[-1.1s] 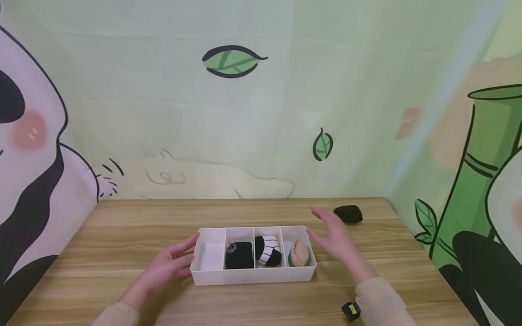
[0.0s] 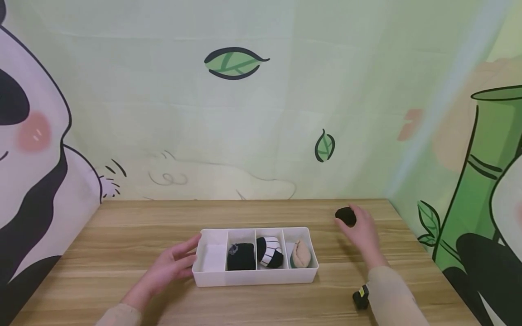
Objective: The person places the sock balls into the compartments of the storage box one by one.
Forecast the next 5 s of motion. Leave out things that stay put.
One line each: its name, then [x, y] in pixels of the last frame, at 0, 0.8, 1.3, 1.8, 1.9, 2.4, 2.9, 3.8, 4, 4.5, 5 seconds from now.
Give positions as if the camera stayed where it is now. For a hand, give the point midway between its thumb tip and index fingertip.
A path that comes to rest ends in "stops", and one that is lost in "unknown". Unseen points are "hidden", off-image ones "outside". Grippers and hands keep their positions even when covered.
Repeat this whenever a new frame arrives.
plain black sock ball: [347, 216] [348, 215] [348, 215] [343, 219] [343, 219] [343, 222] [344, 223] [333, 215] [329, 213] [319, 213] [303, 216]
right hand: [334, 207] [337, 207] [335, 210] [330, 213] [330, 214] [331, 214] [332, 216] [323, 209] [319, 208] [309, 208] [295, 211]

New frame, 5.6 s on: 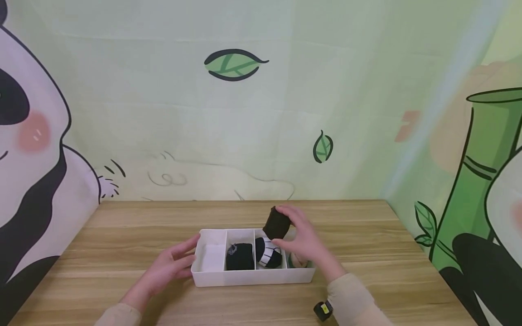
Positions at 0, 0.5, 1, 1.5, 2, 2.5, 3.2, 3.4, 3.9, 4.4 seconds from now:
plain black sock ball: [277, 224] [260, 231] [245, 237] [232, 243] [222, 248] [214, 248] [213, 249] [213, 249] [212, 250] [211, 258]
right hand: [270, 220] [255, 226] [242, 231] [229, 237] [218, 242] [211, 241] stops

